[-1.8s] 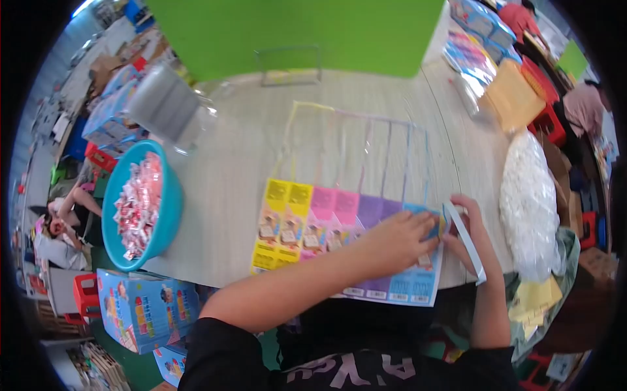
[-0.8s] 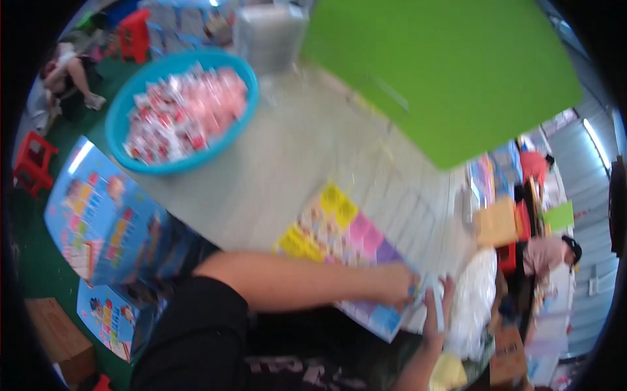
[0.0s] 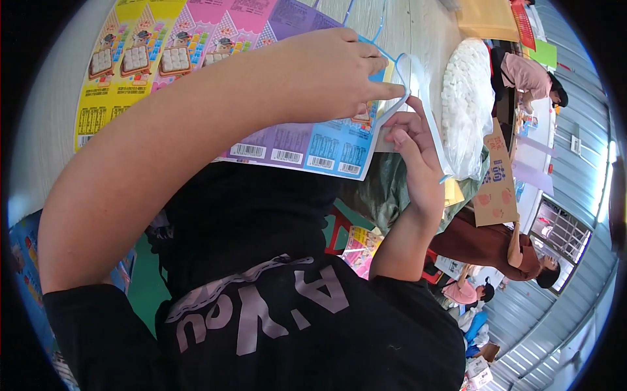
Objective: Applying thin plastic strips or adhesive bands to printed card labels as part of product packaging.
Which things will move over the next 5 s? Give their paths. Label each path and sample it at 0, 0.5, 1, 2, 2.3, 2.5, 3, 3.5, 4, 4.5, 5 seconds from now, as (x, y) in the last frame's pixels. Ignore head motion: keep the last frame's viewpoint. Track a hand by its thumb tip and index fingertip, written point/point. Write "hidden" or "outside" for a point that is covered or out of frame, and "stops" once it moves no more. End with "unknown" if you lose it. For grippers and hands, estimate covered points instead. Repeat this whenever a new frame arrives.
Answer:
multicolored label sheet: (233, 61) (226, 63) (233, 62) (233, 64) (230, 66) (229, 69) (234, 72) (245, 69) stops
thin sticker border strip: (416, 80) (400, 57) (407, 63) (399, 83) (422, 108) (420, 107) (429, 116) (397, 102) (394, 107) stops
left hand: (362, 104)/(391, 85) (343, 88)/(366, 66) (351, 90)/(347, 77) (340, 124)/(363, 112) (344, 132)/(357, 131) (340, 140)/(351, 133) (344, 128)/(350, 125) (353, 139)/(337, 123) (337, 139)/(337, 117) (343, 134)/(334, 114) (352, 141)/(346, 115)
right hand: (395, 131)/(395, 101) (383, 117)/(381, 108) (397, 127)/(393, 96) (392, 153)/(385, 107) (404, 147)/(401, 93) (406, 151)/(398, 89) (436, 138)/(420, 75) (422, 118)/(411, 70) (398, 123)/(413, 83) (392, 143)/(413, 118) (331, 165)/(339, 153)

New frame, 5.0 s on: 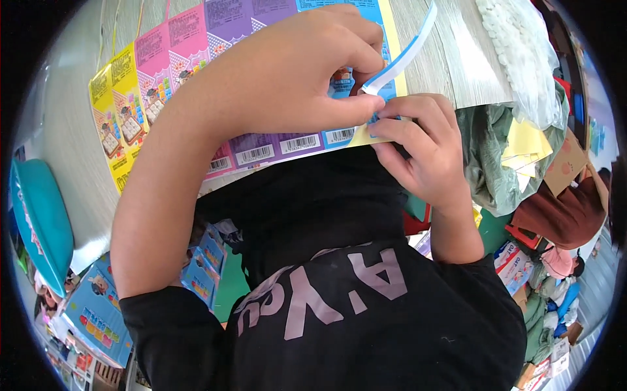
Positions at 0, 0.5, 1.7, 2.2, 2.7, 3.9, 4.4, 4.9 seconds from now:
multicolored label sheet: (240, 83) (241, 81) (254, 92) (240, 89) (227, 88) (232, 80) (229, 84) (230, 79)
thin sticker border strip: (404, 61) (403, 101) (400, 103) (405, 90) (381, 81) (405, 139) (385, 124) (347, 122)
left hand: (373, 115)/(356, 87) (367, 142)/(344, 108) (320, 171)/(351, 139) (317, 171)/(339, 135) (319, 167)/(322, 141) (297, 140)/(297, 132) (297, 131)/(291, 119) (260, 104)/(253, 97)
right hand: (376, 142)/(377, 129) (361, 150)/(375, 124) (379, 129)/(381, 122) (376, 132)/(385, 119) (358, 120)/(371, 111) (361, 196)/(366, 187) (326, 168)/(302, 155) (327, 167)/(303, 148)

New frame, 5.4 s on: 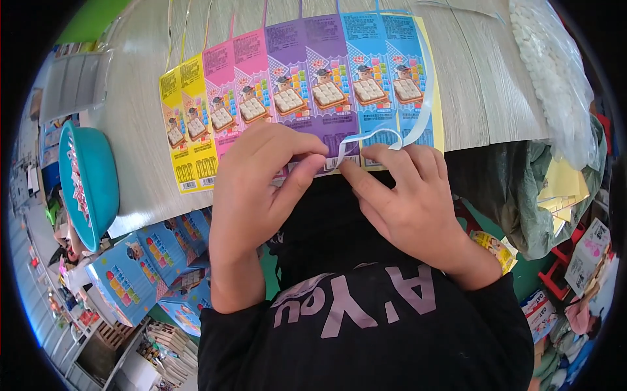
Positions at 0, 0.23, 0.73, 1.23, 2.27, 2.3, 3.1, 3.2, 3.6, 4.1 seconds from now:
thin sticker border strip: (384, 135) (378, 125) (362, 119) (361, 125) (351, 124) (350, 123) (347, 124) (348, 122) (341, 120) (352, 127)
left hand: (316, 159)/(313, 143) (302, 173)/(298, 152) (315, 192)/(316, 170) (319, 193)/(326, 170) (304, 181)/(291, 165) (299, 181)/(287, 166) (300, 176)/(293, 170) (297, 173)/(291, 169) (286, 161)/(280, 159) (296, 177)/(286, 162)
right hand: (371, 189)/(344, 166) (365, 185)/(342, 161) (348, 187)/(341, 147) (344, 180)/(348, 168) (342, 161)/(347, 148) (343, 160)/(348, 148) (338, 157)/(347, 146) (338, 157)/(347, 146) (340, 157)/(344, 147) (329, 183)/(318, 170)

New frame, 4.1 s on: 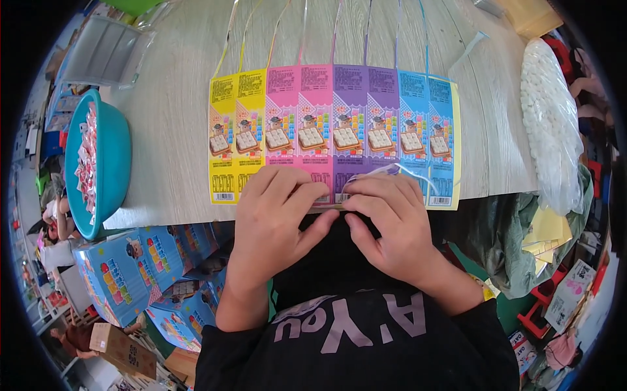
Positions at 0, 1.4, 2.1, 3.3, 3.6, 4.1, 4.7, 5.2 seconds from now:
multicolored label sheet: (333, 135) (337, 136) (332, 140) (349, 112) stops
thin sticker border strip: (382, 171) (342, 178) (331, 175) (356, 158) (358, 161) (348, 153) (338, 154) (337, 152)
left hand: (324, 207)/(319, 193) (290, 210)/(280, 195) (284, 183)/(276, 181) (289, 202)/(284, 182) (292, 203)/(287, 184) (312, 188)/(299, 174) (299, 186)/(289, 181) (294, 179)/(282, 175)
right hand: (353, 217)/(349, 204) (340, 218)/(311, 198) (337, 217)/(304, 197) (351, 208)/(340, 180) (352, 207)/(340, 182) (345, 199)/(321, 172) (346, 200)/(311, 174) (347, 200)/(310, 177)

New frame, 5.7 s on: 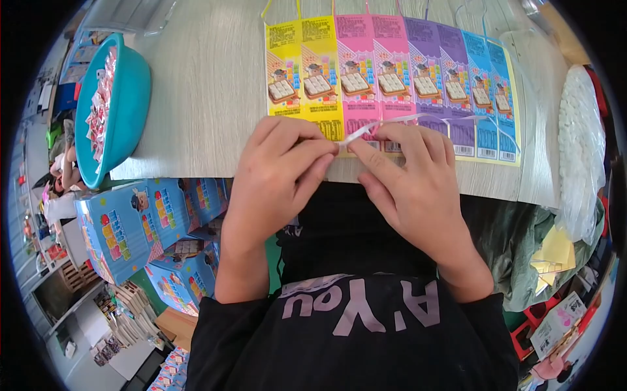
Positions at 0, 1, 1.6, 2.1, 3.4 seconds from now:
multicolored label sheet: (402, 84) (379, 80) (372, 86) (376, 91) (371, 93)
thin sticker border strip: (377, 123) (381, 135) (368, 122) (363, 121) (331, 133)
left hand: (325, 159)/(327, 147) (337, 173)/(340, 151) (334, 154)/(333, 142) (301, 165)/(289, 156) (288, 142)/(280, 137)
right hand: (374, 174)/(357, 142) (362, 163)/(369, 158) (363, 141)/(366, 136) (360, 137)/(365, 131) (335, 186)/(339, 173)

